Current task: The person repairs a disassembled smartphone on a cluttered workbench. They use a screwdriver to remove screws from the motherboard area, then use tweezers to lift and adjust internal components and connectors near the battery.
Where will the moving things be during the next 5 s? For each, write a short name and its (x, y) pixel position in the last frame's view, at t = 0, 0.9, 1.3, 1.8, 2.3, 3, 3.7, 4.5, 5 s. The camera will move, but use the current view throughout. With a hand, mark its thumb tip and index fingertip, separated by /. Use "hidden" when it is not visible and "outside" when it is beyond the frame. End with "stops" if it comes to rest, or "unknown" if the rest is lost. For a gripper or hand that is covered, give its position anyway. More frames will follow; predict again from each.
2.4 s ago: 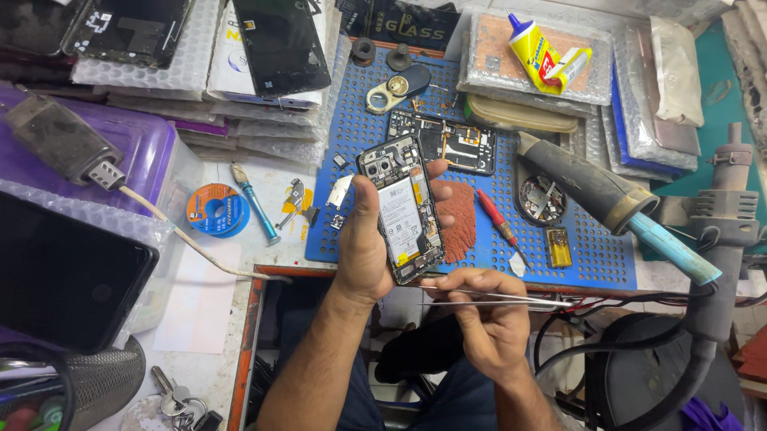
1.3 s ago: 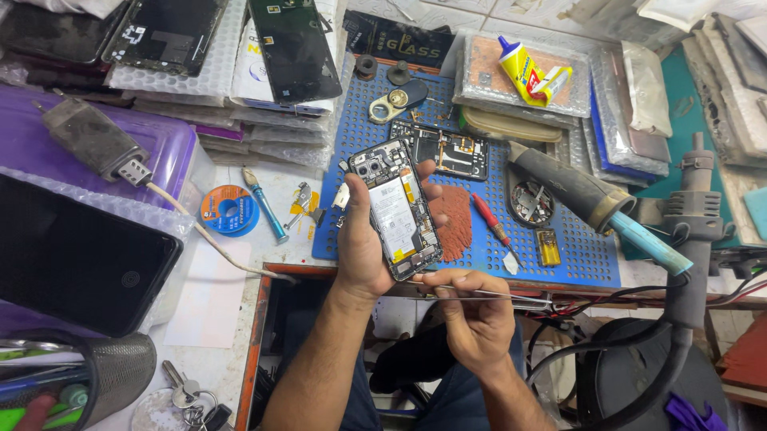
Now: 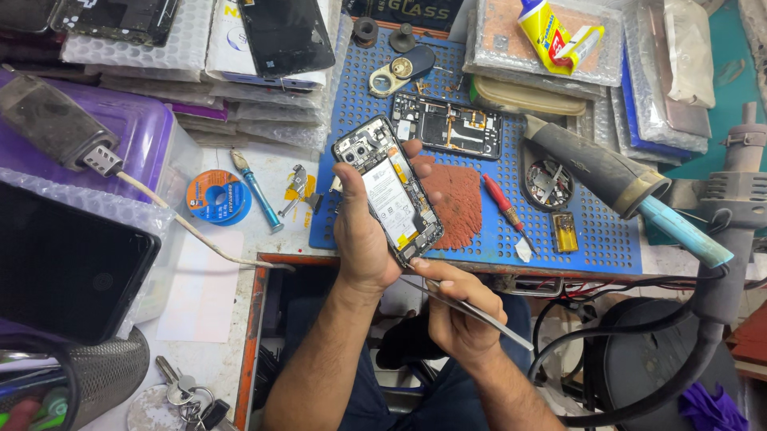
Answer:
metal tweezers: (470, 311) (466, 337) (501, 299) (477, 298) (462, 331) (463, 326) (454, 332) (450, 336) (445, 338)
left hand: (332, 172)/(406, 145) (336, 178)/(413, 154) (339, 173)/(426, 159) (339, 174)/(428, 164) (332, 173)/(415, 157) stops
right hand: (430, 282)/(452, 282) (424, 298)/(449, 305) (459, 289)/(480, 279) (441, 291)/(453, 283) (427, 292)/(448, 303) (428, 291)/(447, 298) (427, 293)/(442, 305) (425, 303)/(443, 310) (420, 308)/(441, 315)

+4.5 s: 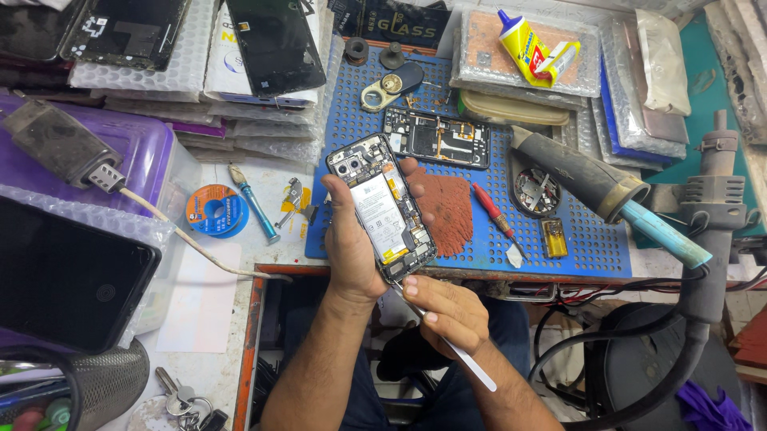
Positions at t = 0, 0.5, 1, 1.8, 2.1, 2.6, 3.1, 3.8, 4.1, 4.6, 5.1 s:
opened smartphone with white battery: (381, 210) (380, 210) (385, 214) (394, 220) (389, 215) (387, 216) stops
metal tweezers: (443, 336) (439, 339) (489, 314) (473, 286) (468, 284) (456, 299) (458, 294) (457, 290) (446, 310) (429, 306) (482, 307)
left hand: (322, 181)/(401, 164) (318, 179)/(403, 164) (329, 194)/(416, 171) (359, 229)/(409, 162) (359, 231)/(385, 153) (359, 234)/(382, 152) (357, 227)/(377, 148) (356, 222)/(373, 149) (355, 222)/(375, 149) (352, 218)/(372, 147) (342, 217)/(379, 148)
right hand: (419, 305)/(436, 312) (414, 310)/(434, 316) (449, 304)/(471, 298) (425, 297)/(446, 271) (399, 287)/(437, 249) (405, 287)/(440, 246) (423, 282)/(442, 245) (422, 283)/(434, 243) (417, 287)/(415, 258) (421, 285)/(408, 261) (442, 286)/(450, 264)

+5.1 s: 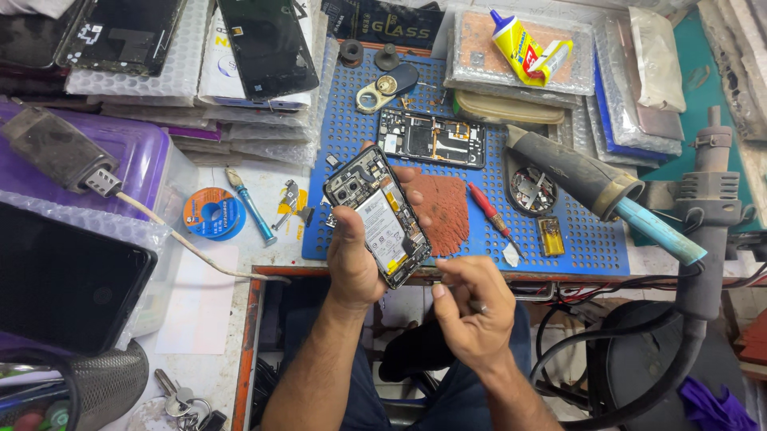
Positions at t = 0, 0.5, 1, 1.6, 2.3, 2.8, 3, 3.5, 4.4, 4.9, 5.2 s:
opened smartphone with white battery: (378, 218) (384, 223) (384, 223) (377, 222) (372, 221) (383, 228) (390, 243) (398, 318) (351, 268) (339, 259) (343, 253)
metal tweezers: (478, 306) (494, 286) (466, 235) (485, 209) (462, 211) (458, 218) stops
left hand: (337, 220)/(374, 151) (327, 216)/(410, 174) (317, 206)/(410, 172) (301, 201)/(396, 165) (295, 202)/(393, 165) (309, 250)/(388, 173) (290, 285)/(350, 183) (337, 274)/(438, 280) (272, 261)/(358, 236) (254, 268)/(332, 246) (274, 262)/(343, 244)
right hand: (438, 287)/(445, 265) (450, 284)/(457, 261) (438, 244)/(440, 218) (494, 228)/(498, 213) (465, 238)/(472, 219) (453, 284)/(438, 253) (461, 278)/(447, 242) (454, 251)/(438, 235) outside outside outside

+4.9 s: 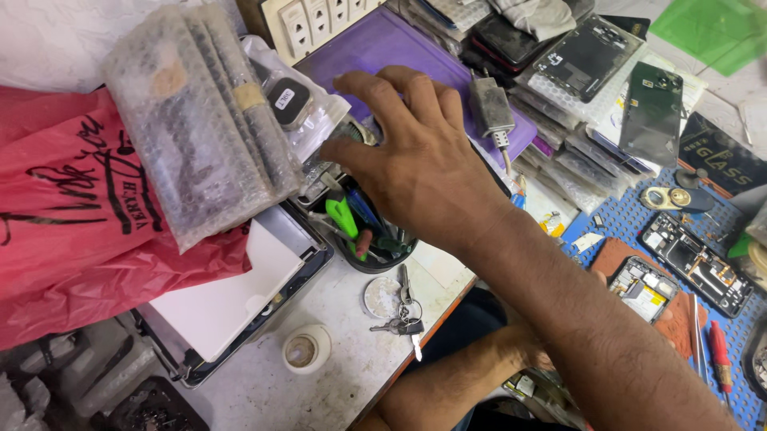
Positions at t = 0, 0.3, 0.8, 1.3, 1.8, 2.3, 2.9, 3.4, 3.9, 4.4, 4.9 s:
opened smartphone with white battery: (638, 299) (630, 298) (641, 309) (653, 322) (665, 336) (661, 330) (654, 325) stops
long metal pry tool: hidden hidden (496, 236) (686, 391) outside outside outside (707, 430) outside outside (753, 419)
left hand: (562, 258)/(622, 286) (568, 264)/(623, 291) (577, 275)/(628, 295) (617, 281)/(688, 291) (634, 298)/(696, 310) (631, 296)/(689, 308) (625, 294)/(677, 299) (641, 308)/(677, 301) (639, 308)/(676, 302) (641, 308)/(678, 301) (638, 302)/(681, 303)
right hand: (352, 174)/(329, 154) (349, 213)/(346, 188) (569, 248)/(564, 227) unknown

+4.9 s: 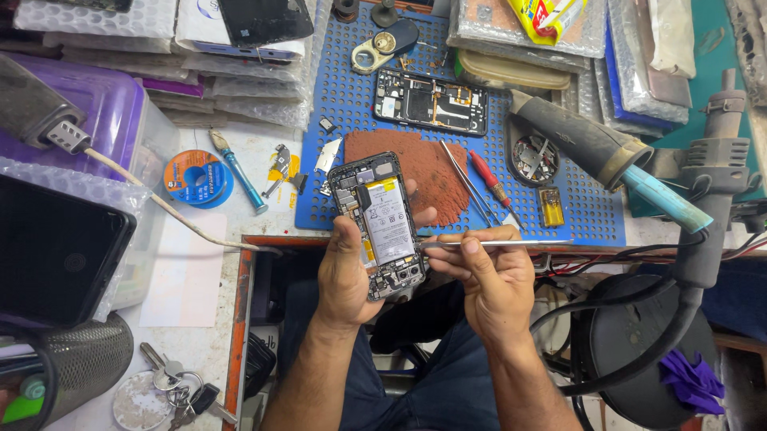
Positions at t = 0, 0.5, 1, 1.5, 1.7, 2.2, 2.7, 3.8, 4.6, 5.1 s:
opened smartphone with white battery: (376, 226) (377, 227) (377, 228) (374, 226) (377, 226) (382, 235) stops
long metal pry tool: (496, 243) (493, 244) (504, 253) (486, 307) (475, 318) (492, 317) (483, 317) (513, 324) (512, 313) (517, 272)
left hand: (337, 224)/(389, 182) (337, 221)/(389, 179) (335, 217)/(388, 178) (328, 209)/(384, 175) (335, 216)/(387, 176) (345, 239)/(394, 186) (364, 249)/(396, 190) (357, 245)/(399, 191) (365, 249)/(401, 191) (348, 234)/(401, 189)
right hand: (473, 243)/(469, 238) (475, 243)/(467, 239) (470, 253)/(471, 244) (436, 275)/(455, 264) (433, 279)/(453, 271) (451, 287)/(475, 276) (442, 281)/(466, 274) (469, 294)/(488, 288) (463, 289)/(477, 282) (487, 268)/(487, 265)

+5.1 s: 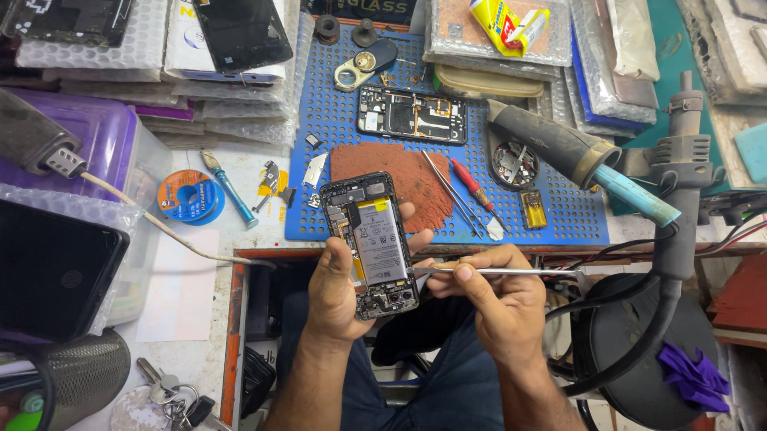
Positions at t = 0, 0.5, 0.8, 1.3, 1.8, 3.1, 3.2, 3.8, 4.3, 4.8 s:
opened smartphone with white battery: (369, 245) (372, 243) (369, 249) (370, 252) (362, 250) (352, 248) (363, 245) (322, 255) stops
long metal pry tool: (496, 272) (495, 258) (491, 255) (489, 260) (466, 221) (453, 207) (462, 211) (423, 209) (410, 215) (421, 198)
white squeeze bottle with purple nozzle: hidden hidden hidden hidden hidden hidden outside (290, 395) (478, 259) (451, 260)
left hand: (331, 243)/(381, 198) (328, 230)/(379, 194) (322, 224)/(378, 195) (326, 225)/(380, 198) (323, 233)/(369, 198) (285, 232)/(354, 192) (298, 229)/(363, 192) (257, 245)/(323, 200) (255, 246)/(324, 203) (257, 249)/(315, 198)
right hand: (468, 269)/(468, 267) (458, 263)/(463, 255) (447, 266)/(456, 252) (449, 270)/(460, 259) (450, 245)/(459, 220) outside outside outside (453, 302)/(457, 212) (476, 293)/(436, 244)

